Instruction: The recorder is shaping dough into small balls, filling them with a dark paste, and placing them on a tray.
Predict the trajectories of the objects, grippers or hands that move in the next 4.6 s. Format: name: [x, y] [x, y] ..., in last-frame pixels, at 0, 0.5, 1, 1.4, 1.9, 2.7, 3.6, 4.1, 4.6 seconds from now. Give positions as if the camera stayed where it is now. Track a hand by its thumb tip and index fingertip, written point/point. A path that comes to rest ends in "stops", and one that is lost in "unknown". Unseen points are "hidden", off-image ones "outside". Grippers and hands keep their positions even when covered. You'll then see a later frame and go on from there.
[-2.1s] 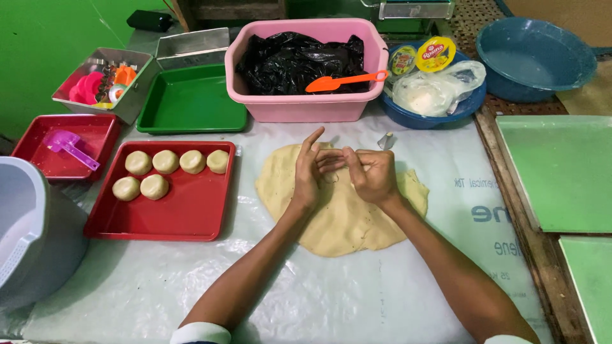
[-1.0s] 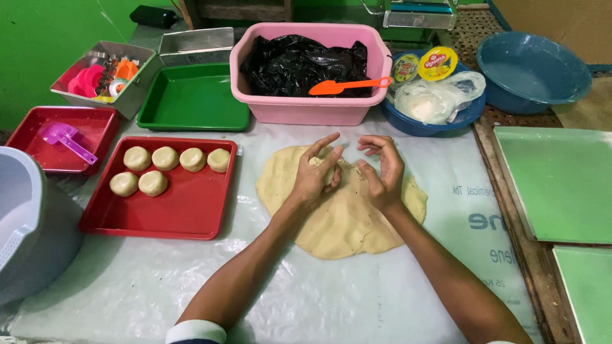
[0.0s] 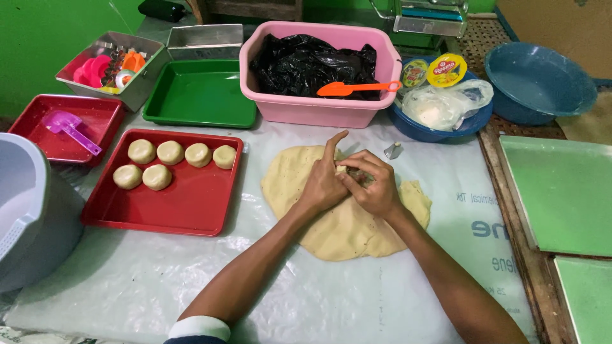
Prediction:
small pale dough ball: [338, 171] [342, 167] [336, 168] [334, 164] [334, 171] [335, 172] [324, 167] stops
left hand: [360, 177]/[349, 132] [358, 173]/[352, 133] [343, 165]/[346, 133] [345, 167]/[339, 130] [336, 161]/[339, 134] [335, 160]/[338, 137] [319, 149]/[321, 138] [323, 149]/[324, 139] [326, 150]/[327, 140]
right hand: [338, 174]/[338, 165] [349, 162]/[345, 156] [373, 153]/[361, 150] [375, 154]/[358, 150] [374, 153]/[359, 153] [365, 159]/[358, 166] [336, 171]/[337, 169] [339, 176]/[339, 162] [341, 180]/[338, 154]

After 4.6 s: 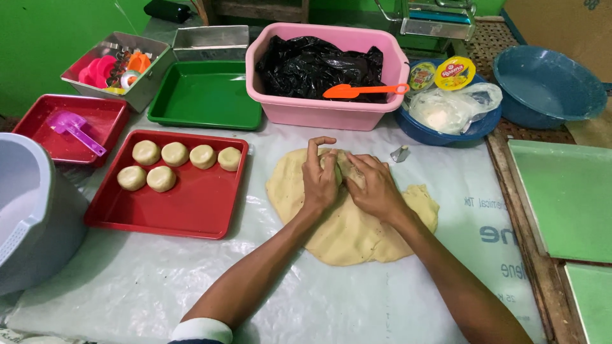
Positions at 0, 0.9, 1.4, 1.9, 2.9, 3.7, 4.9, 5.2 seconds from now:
small pale dough ball: [332, 169] [333, 168] [332, 167] [334, 168] [340, 173] [336, 166] [342, 171] [348, 166]
left hand: [333, 152]/[335, 142] [335, 149]/[337, 142] [337, 151]/[336, 143] [330, 156]/[335, 143] [340, 153]/[340, 138] [352, 152]/[342, 132] [356, 174]/[355, 169] [363, 173]/[354, 169]
right hand: [347, 183]/[344, 156] [347, 174]/[343, 156] [349, 180]/[341, 158] [348, 174]/[343, 162] [354, 170]/[353, 148] [391, 142]/[378, 171] [346, 164]/[342, 160] [359, 154]/[356, 147]

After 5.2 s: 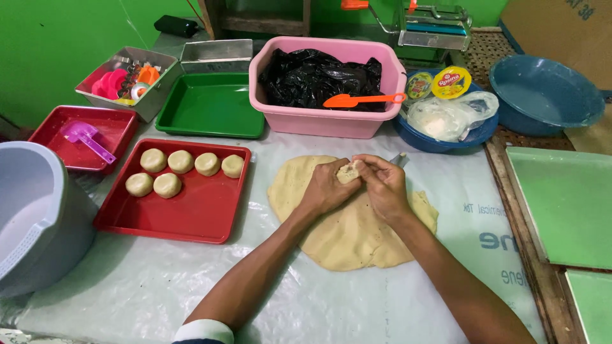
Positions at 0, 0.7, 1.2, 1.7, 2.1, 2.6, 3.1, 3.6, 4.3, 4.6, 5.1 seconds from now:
small pale dough ball: [346, 174] [329, 161] [330, 168] [332, 169] [334, 173] [338, 168] [345, 160] [342, 167] [328, 169] [328, 168] [334, 174]
left hand: [361, 181]/[353, 176] [338, 156]/[330, 137] [330, 152]/[336, 140] [329, 159]/[337, 142] [333, 157]/[347, 151] [333, 158]/[332, 134] [339, 160]/[324, 126] [334, 159]/[326, 128] [353, 166]/[341, 134] [349, 158]/[346, 141] [337, 161]/[344, 142]
right hand: [357, 162]/[353, 155] [353, 178]/[346, 163] [344, 176]/[342, 178] [347, 180]/[345, 170] [349, 177]/[345, 172] [356, 168]/[351, 155] [352, 172]/[352, 148] [339, 181]/[343, 151] [338, 187]/[347, 148] [345, 179]/[352, 151] [349, 174]/[352, 153]

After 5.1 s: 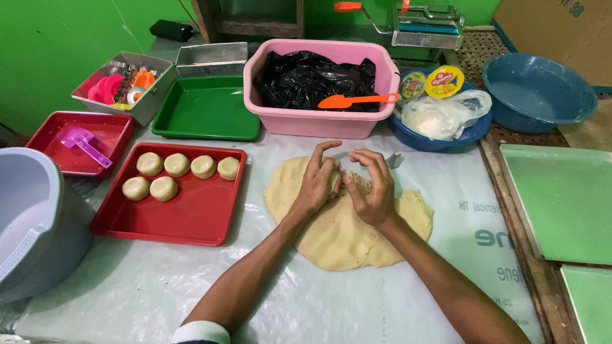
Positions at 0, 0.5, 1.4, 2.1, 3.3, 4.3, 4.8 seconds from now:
small pale dough ball: [331, 176] [348, 188] [339, 194] [346, 192] [371, 193] [341, 187] [346, 170]
left hand: [334, 162]/[340, 144] [343, 153]/[348, 142] [324, 152]/[324, 109] [332, 153]/[325, 121] [374, 191]/[349, 145] [339, 168]/[311, 115] [361, 157]/[338, 134]
right hand: [345, 175]/[349, 154] [352, 174]/[348, 169] [356, 198]/[349, 141] [351, 206]/[360, 134] [402, 177]/[394, 116] [357, 184]/[350, 143] [368, 169]/[369, 133]

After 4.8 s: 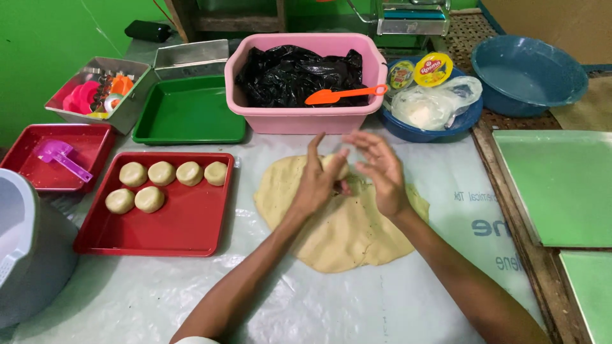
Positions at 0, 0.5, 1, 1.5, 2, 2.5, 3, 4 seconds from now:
small pale dough ball: [333, 167] [337, 161] [333, 169] [337, 169] [340, 180] stops
left hand: [347, 153]/[323, 131] [333, 153]/[321, 137] [333, 157]/[328, 138] [343, 174]/[332, 140] [343, 173]/[333, 143] [347, 181]/[335, 144] [344, 181]/[335, 144] [346, 176]/[337, 145]
right hand: [354, 166]/[353, 129] [327, 178]/[337, 147] [327, 185]/[334, 154] [327, 186]/[333, 159] [326, 191]/[324, 165] [330, 192]/[332, 167] [329, 193]/[323, 170] [325, 192]/[329, 176]

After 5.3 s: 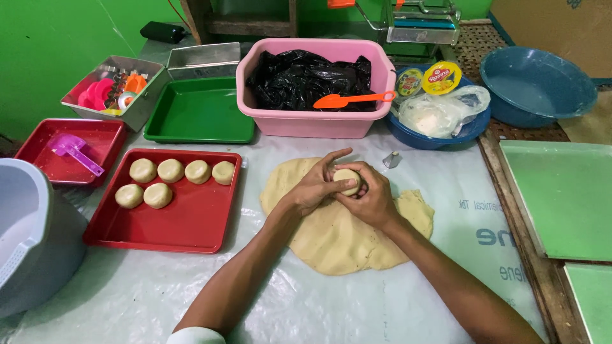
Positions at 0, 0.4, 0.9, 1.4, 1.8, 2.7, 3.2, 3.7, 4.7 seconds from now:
small pale dough ball: [346, 182] [344, 180] [343, 186] [349, 185] [351, 187] [346, 180] [352, 164] [338, 167] [345, 183]
left hand: [353, 183]/[350, 149] [350, 177]/[347, 148] [349, 175]/[345, 148] [357, 192]/[351, 146] [354, 184]/[348, 146] [348, 174]/[342, 147] [341, 162]/[337, 142] [341, 160]/[334, 138] [351, 177]/[345, 145]
right hand: [333, 191]/[338, 166] [333, 191]/[338, 166] [327, 195]/[336, 171] [336, 192]/[340, 172] [335, 193]/[337, 178] [328, 187]/[341, 166] [345, 176]/[354, 149] [334, 183]/[348, 150] [332, 191]/[335, 167]

